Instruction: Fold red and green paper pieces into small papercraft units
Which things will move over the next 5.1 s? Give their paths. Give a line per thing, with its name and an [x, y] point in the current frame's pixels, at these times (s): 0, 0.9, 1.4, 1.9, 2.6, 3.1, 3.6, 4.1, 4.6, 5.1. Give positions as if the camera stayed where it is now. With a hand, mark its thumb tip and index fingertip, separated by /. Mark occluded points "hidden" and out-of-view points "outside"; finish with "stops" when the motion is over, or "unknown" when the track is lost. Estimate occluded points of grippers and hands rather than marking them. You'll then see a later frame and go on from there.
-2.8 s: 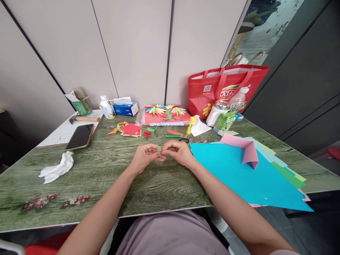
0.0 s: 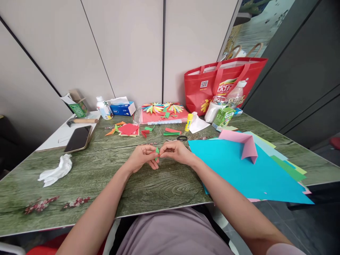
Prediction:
red and green folded paper unit: [157, 152] [159, 151] [158, 149] [156, 147] [156, 147] [157, 147] [156, 147] [154, 147] [150, 145] [147, 142]
black-handled scissors: [180, 140] [180, 140] [180, 140] [180, 140] [180, 140] [180, 140] [180, 140] [180, 140] [175, 142] [174, 145]
left hand: [161, 155]/[159, 154] [161, 152]/[157, 152] [160, 149]/[155, 151] [160, 148]/[154, 151] [156, 145]/[155, 149] [158, 147]/[156, 149] [159, 147]/[157, 150] [155, 145]/[153, 148] [152, 144]/[150, 147] [148, 141]/[145, 144]
right hand: [160, 157]/[160, 156] [160, 150]/[162, 149] [160, 149]/[163, 145] [157, 148]/[159, 145] [158, 149]/[158, 146] [159, 148]/[159, 146] [157, 150]/[159, 150] [163, 143]/[162, 143] [176, 143]/[174, 142] [180, 147]/[174, 144]

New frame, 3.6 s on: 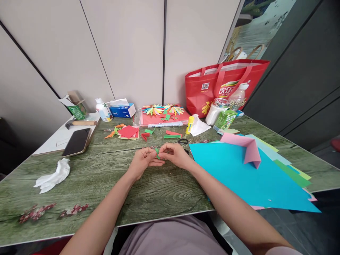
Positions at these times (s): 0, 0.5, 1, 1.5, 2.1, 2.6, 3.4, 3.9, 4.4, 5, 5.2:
red and green folded paper unit: [157, 152] [155, 151] [151, 150] [148, 146] [148, 145] [148, 145] [148, 145] [150, 147] [149, 151] stops
black-handled scissors: [180, 143] [180, 143] [176, 145] [175, 149] [162, 157] [162, 157] [163, 159] [163, 158] [160, 158] [169, 148] [175, 148]
left hand: [160, 152]/[158, 155] [156, 150]/[154, 152] [152, 148]/[151, 151] [149, 146]/[146, 149] [148, 144]/[147, 146] [148, 143]/[146, 146] [148, 143]/[145, 147] [150, 146]/[148, 149] [149, 144]/[146, 152] [143, 146]/[145, 146] [145, 146]/[148, 147]
right hand: [159, 155]/[160, 155] [164, 147]/[163, 148] [178, 147]/[175, 145] [181, 151]/[176, 147] [163, 159]/[156, 158] [162, 158]/[157, 158] [163, 159]/[157, 160] [160, 163]/[156, 160] [164, 162]/[156, 154] [173, 152]/[168, 144] [178, 152]/[174, 145]

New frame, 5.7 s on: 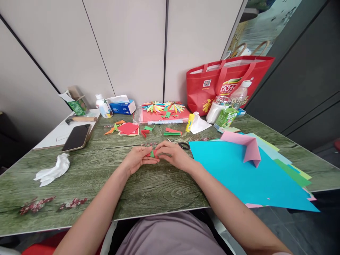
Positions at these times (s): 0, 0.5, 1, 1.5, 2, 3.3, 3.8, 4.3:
red and green folded paper unit: [153, 153] [155, 152] [156, 149] [157, 150] [158, 149] [159, 150] [158, 150] [161, 146]
left hand: [155, 149]/[156, 153] [159, 155]/[156, 150] [161, 152]/[158, 146] [161, 153]/[159, 147] [162, 152]/[156, 146] [162, 153]/[158, 149] [163, 153]/[157, 149] [161, 148]/[159, 142]
right hand: [160, 156]/[156, 157] [157, 153]/[158, 155] [159, 150]/[160, 149] [160, 150]/[160, 150] [159, 149]/[160, 148] [161, 150]/[160, 147] [160, 150]/[160, 147] [162, 145]/[162, 142]

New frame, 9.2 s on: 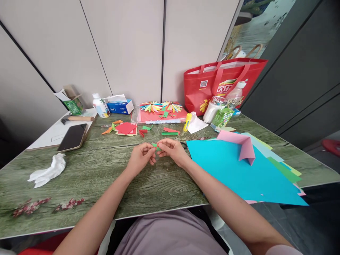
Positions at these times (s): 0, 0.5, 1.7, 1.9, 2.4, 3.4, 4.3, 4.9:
red and green folded paper unit: [157, 147] [157, 150] [157, 151] [155, 148] [155, 148] [157, 147] [164, 153] [157, 147]
left hand: [159, 150]/[156, 152] [160, 153]/[156, 155] [158, 149]/[153, 154] [157, 146]/[153, 152] [158, 150]/[155, 153] [157, 149]/[154, 157] [162, 154]/[160, 160] [159, 153]/[157, 141]
right hand: [160, 146]/[158, 145] [158, 151]/[159, 150] [155, 154]/[156, 147] [155, 152]/[158, 149] [159, 148]/[160, 149] [158, 151]/[159, 146] [160, 146]/[165, 151] [161, 144]/[161, 142]

